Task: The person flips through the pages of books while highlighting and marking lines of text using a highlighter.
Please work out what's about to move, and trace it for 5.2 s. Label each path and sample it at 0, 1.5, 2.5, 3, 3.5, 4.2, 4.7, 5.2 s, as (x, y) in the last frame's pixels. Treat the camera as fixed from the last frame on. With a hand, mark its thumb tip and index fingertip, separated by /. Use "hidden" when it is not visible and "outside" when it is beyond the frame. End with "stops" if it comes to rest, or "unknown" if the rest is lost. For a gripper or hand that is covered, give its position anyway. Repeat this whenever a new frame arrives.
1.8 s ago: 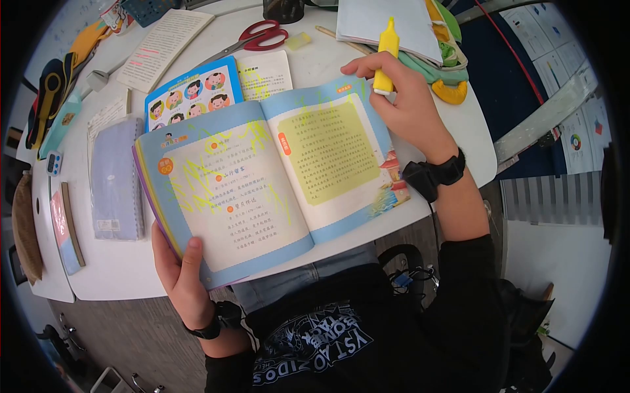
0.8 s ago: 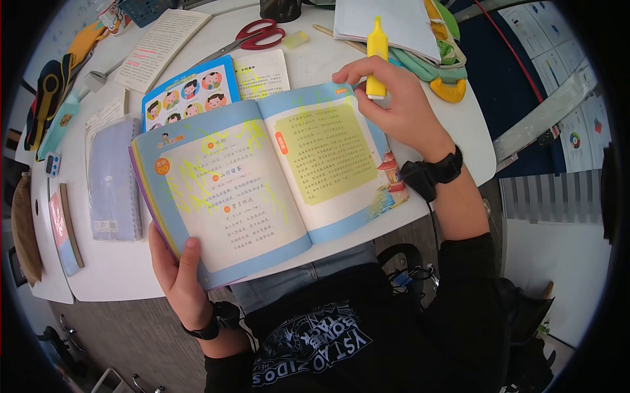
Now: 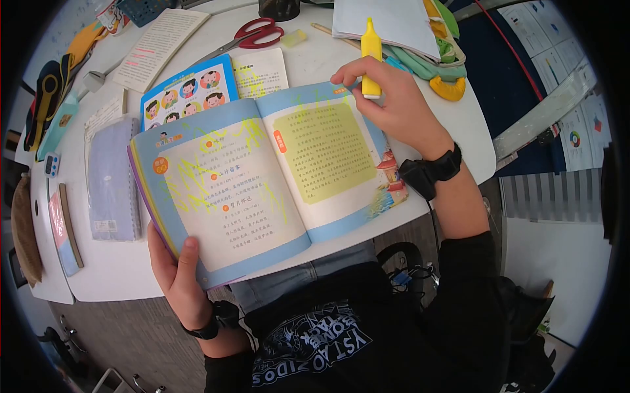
right hand: (360, 94)/(347, 81) (368, 82)/(362, 66) (368, 83)/(360, 65) (369, 84)/(361, 66) (368, 85)/(360, 68) (368, 85)/(360, 69) (367, 86)/(359, 69) (367, 84)/(359, 64)

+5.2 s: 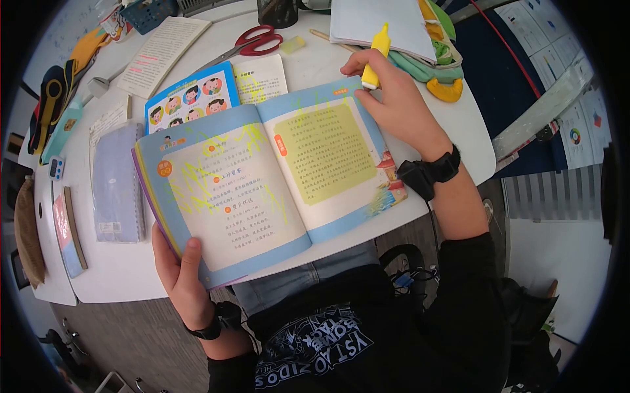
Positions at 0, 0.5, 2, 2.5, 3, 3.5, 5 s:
yellow highlighter: (377, 57) (375, 58) (341, 93) (335, 111) (346, 109) (378, 84) (362, 96)
right hand: (364, 88)/(355, 69) (363, 89)/(354, 69) (346, 96)/(322, 81) (334, 116)/(314, 108) (342, 112)/(330, 109) (370, 84)/(362, 83) (354, 92)/(351, 83)

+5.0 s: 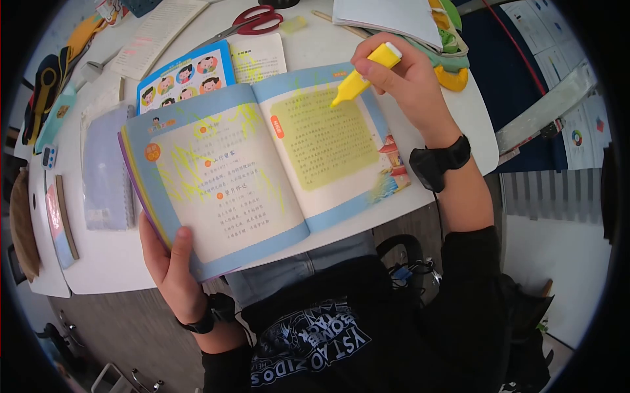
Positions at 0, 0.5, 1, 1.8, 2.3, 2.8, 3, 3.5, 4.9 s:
yellow highlighter: (366, 75) (342, 82) (354, 74) (368, 73) (352, 96) (356, 101) (368, 95) (364, 81) (382, 94)
right hand: (358, 70)/(354, 62) (350, 79)/(334, 72) (355, 65)/(345, 65) (369, 53)/(358, 58) (352, 79)/(343, 83) (352, 85)/(347, 90) (362, 78)/(359, 83) (369, 67)/(360, 69) (377, 83)/(375, 85)

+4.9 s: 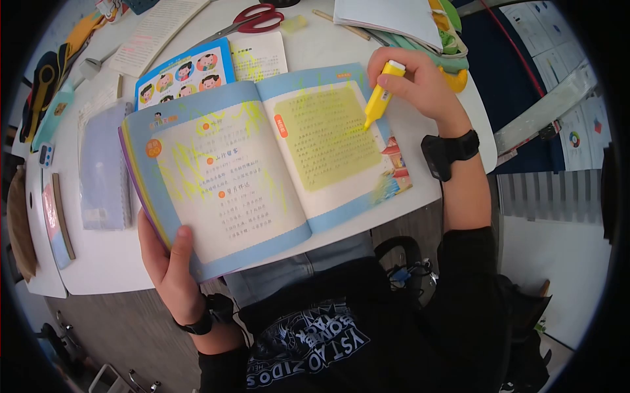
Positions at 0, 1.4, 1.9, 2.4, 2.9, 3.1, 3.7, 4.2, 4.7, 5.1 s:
yellow highlighter: (383, 94) (388, 92) (345, 114) (363, 122) (394, 94) (369, 69) (374, 75) (379, 62) (366, 83) (376, 77)
right hand: (379, 83)/(376, 85) (383, 84)/(381, 81) (361, 108)/(343, 100) (370, 111)/(358, 109) (392, 81)/(385, 81) (384, 70)/(372, 60) (370, 80)/(364, 68) (359, 87)/(351, 72) (355, 99)/(336, 79) (350, 97)/(345, 82)

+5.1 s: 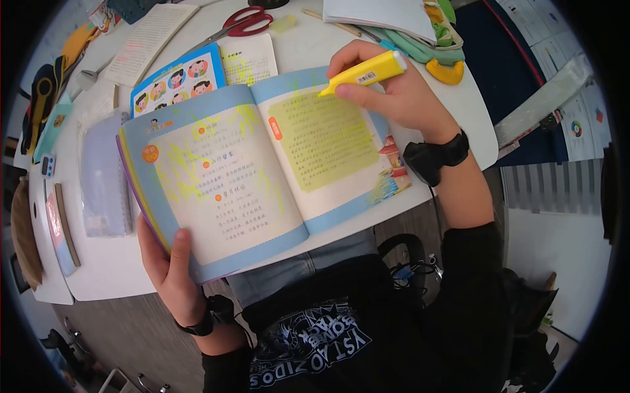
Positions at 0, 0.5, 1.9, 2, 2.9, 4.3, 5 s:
open textbook with blue-bordered pages: (280, 162) (280, 162) (266, 163) (266, 165) (259, 166) (259, 167) (265, 170)
yellow highlighter: (364, 74) (352, 81) (373, 45) (381, 41) (347, 97) (325, 76) (310, 111)
left hand: (178, 229)/(153, 199) (178, 228)/(157, 198) (178, 229)/(158, 197) (179, 231)/(159, 197) (175, 230)/(140, 192) (178, 227)/(166, 221) (177, 232)/(137, 192)
right hand: (338, 96)/(333, 81) (333, 101)/(323, 88) (353, 74)/(356, 57) (355, 67)/(363, 51) (333, 132)/(335, 123) (325, 75)/(288, 65) (311, 121)/(284, 109)

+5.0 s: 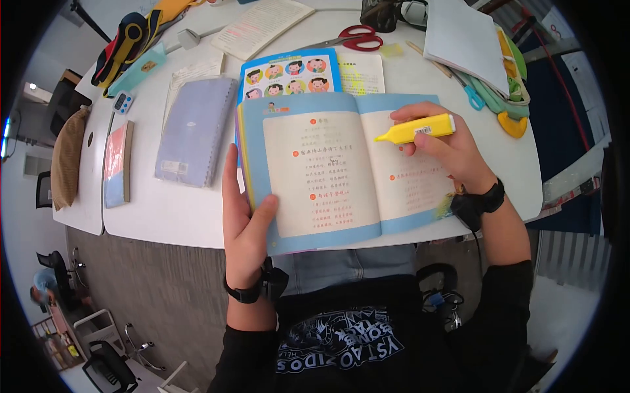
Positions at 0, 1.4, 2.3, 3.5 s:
yellow highlighter: (417, 130) (396, 151) (399, 155) (397, 148)
right hand: (418, 138)/(397, 123) (402, 161)/(380, 143) (404, 164)/(384, 149) (403, 156)/(384, 143)

